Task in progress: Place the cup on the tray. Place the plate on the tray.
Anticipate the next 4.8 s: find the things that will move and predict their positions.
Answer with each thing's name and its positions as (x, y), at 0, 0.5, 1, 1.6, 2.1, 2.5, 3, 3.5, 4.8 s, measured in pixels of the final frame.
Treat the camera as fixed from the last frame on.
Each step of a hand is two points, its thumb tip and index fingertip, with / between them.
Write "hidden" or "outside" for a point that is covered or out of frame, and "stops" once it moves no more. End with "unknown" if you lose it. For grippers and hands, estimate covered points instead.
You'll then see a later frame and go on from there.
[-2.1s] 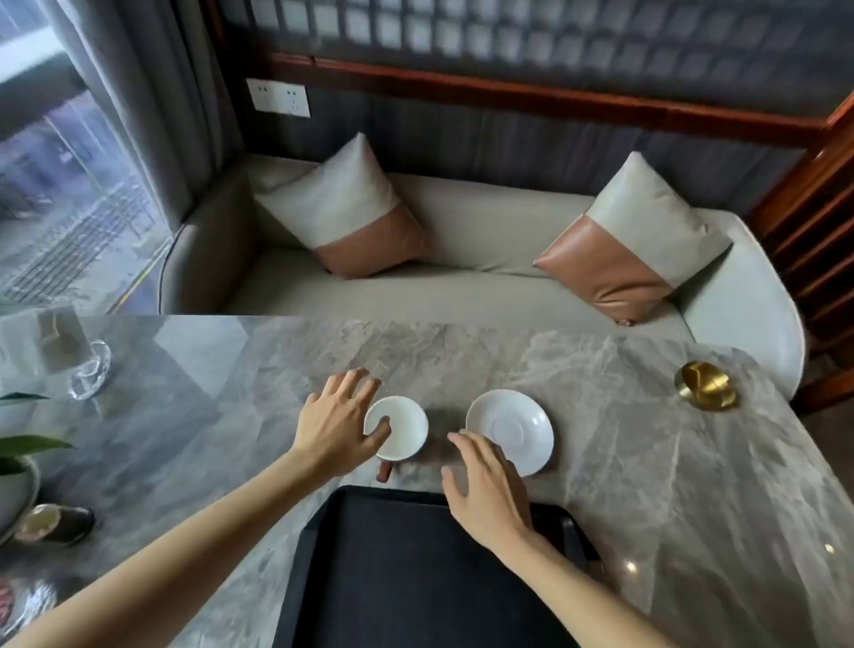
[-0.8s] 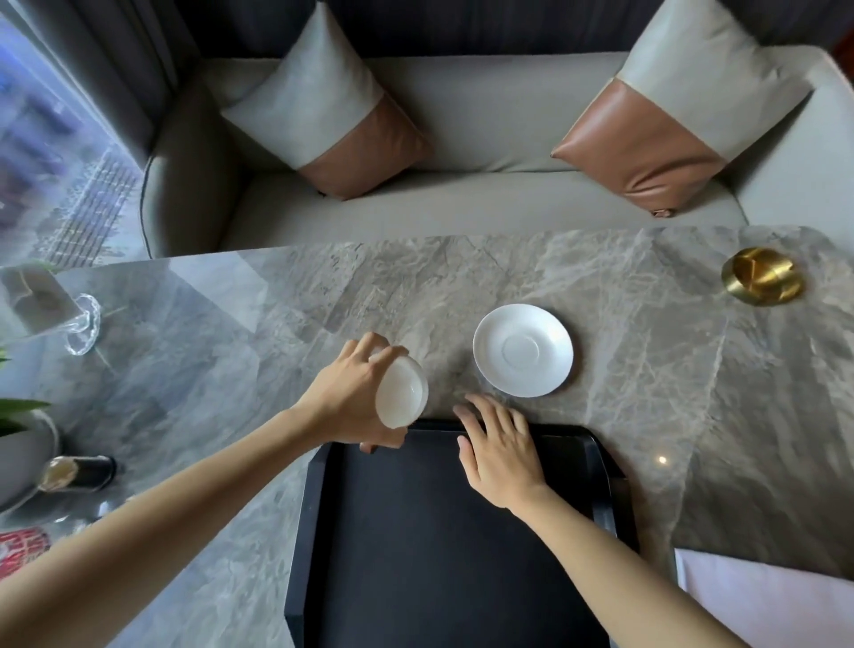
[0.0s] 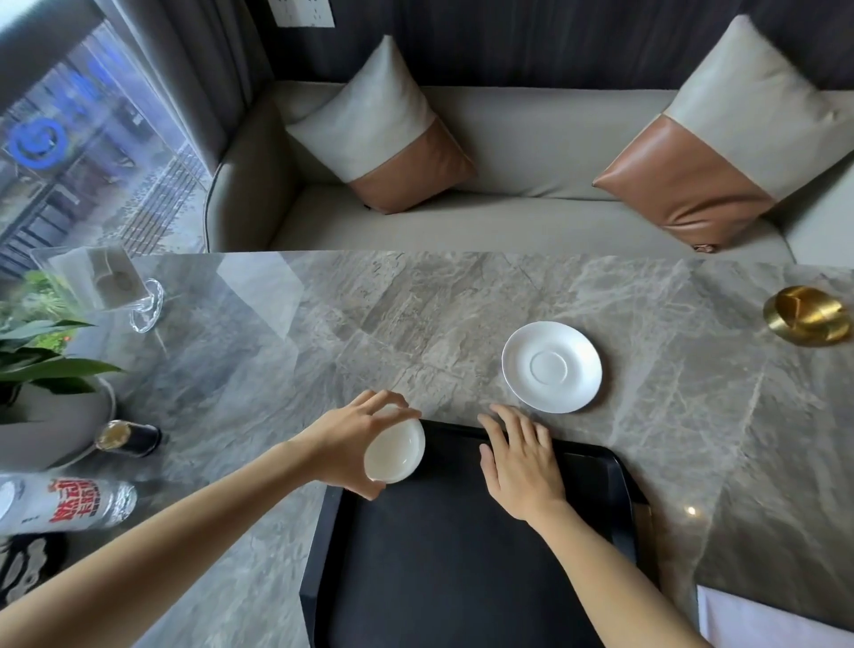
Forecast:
white saucer plate: (551, 367) (551, 367) (551, 367) (551, 364) (564, 382) (569, 440) (554, 501) (559, 496) (568, 533)
left hand: (382, 491)/(423, 412) (400, 421)/(409, 378) (444, 319)/(449, 288) (517, 371)/(510, 328) (518, 388)/(531, 335) (520, 442)/(539, 380) (513, 499)/(530, 433) (521, 492)/(541, 429) (621, 605)/(623, 558)
right hand: (487, 449)/(488, 422) (481, 446)/(485, 424) (555, 341)/(564, 317) (564, 390)/(586, 347) (590, 409)/(604, 367) (599, 475)/(619, 426) (600, 537)/(619, 476) (595, 525)/(629, 469) outside/(789, 636)

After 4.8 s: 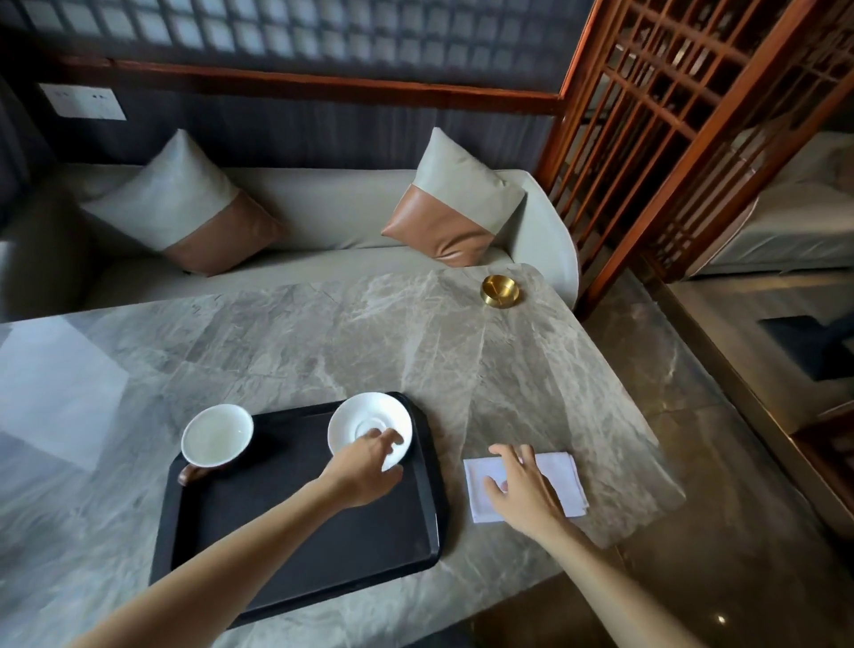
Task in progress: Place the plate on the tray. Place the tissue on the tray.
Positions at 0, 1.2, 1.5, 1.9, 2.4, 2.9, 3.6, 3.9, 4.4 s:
folded white tissue: (524, 486) (520, 501) (526, 505) (408, 488) (409, 507) (347, 531) (314, 553) stops
left hand: (397, 466)/(399, 442) (496, 505)/(486, 470) (489, 499)/(500, 464) (359, 506)/(376, 460) (349, 520)/(369, 472) (271, 549)/(300, 500) (233, 572)/(268, 530) (234, 571)/(268, 531) (239, 576)/(259, 524)
right hand: (488, 478)/(493, 451) (574, 488)/(559, 459) (575, 482)/(546, 460) (467, 473)/(437, 453) (466, 485)/(437, 463) (400, 503)/(374, 483) (375, 529)/(361, 506) (377, 534)/(370, 500) (376, 534)/(372, 498)

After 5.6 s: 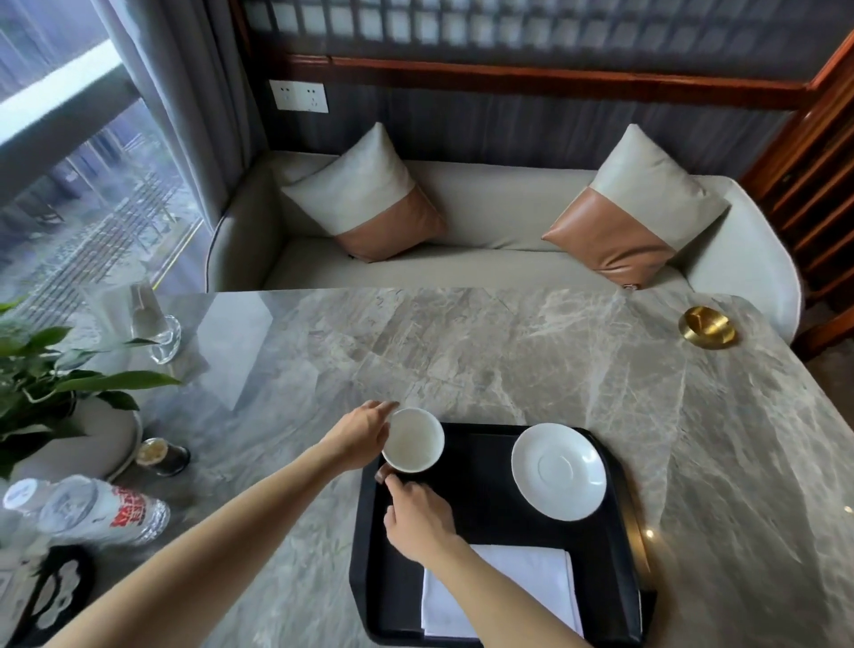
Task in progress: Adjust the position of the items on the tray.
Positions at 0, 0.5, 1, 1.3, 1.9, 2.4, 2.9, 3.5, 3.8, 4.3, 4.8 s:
white cup with brown handle: (412, 441) (417, 442) (430, 447) (436, 453) (442, 460) stops
white saucer plate: (558, 472) (558, 472) (558, 472) (558, 472) (558, 472) (558, 472) (568, 474) (552, 472) (546, 474) (537, 478) (538, 476)
left hand: (383, 423)/(395, 401) (391, 416)/(416, 407) (394, 426)/(425, 414) (399, 432)/(431, 418) (403, 437)/(438, 420) (437, 412)/(457, 389) (515, 444)/(504, 419) (547, 504)/(515, 460) (543, 509)/(503, 464) (530, 511)/(501, 467) (509, 528)/(491, 499)
right hand: (394, 506)/(389, 481) (388, 491)/(400, 492) (424, 505)/(421, 503) (434, 511)/(430, 507) (427, 519)/(446, 532) (525, 476)/(522, 467) (597, 447)/(587, 430) (595, 453)/(576, 428) (584, 466)/(568, 433) (571, 471)/(556, 435) (591, 474)/(576, 444)

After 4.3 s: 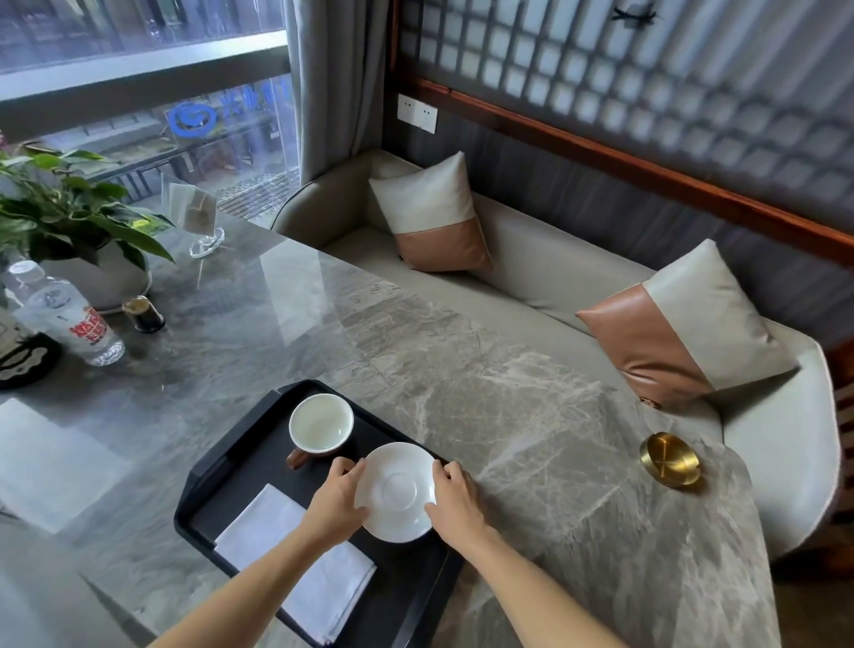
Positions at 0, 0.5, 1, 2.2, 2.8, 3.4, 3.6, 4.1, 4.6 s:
left hand: (367, 511)/(372, 462) (337, 511)/(343, 482) (241, 507)/(264, 489) (217, 531)/(249, 517) (230, 536)/(268, 498) (279, 480)/(272, 463) (292, 469)/(278, 468) (290, 466)/(284, 467) (288, 467)/(285, 461)
right hand: (429, 502)/(438, 464) (436, 509)/(442, 477) (397, 562)/(408, 540) (340, 618)/(359, 570) (332, 614)/(361, 558) (368, 568)/(377, 531) (383, 564)/(381, 529) (371, 554)/(372, 522) (383, 559)/(382, 528)

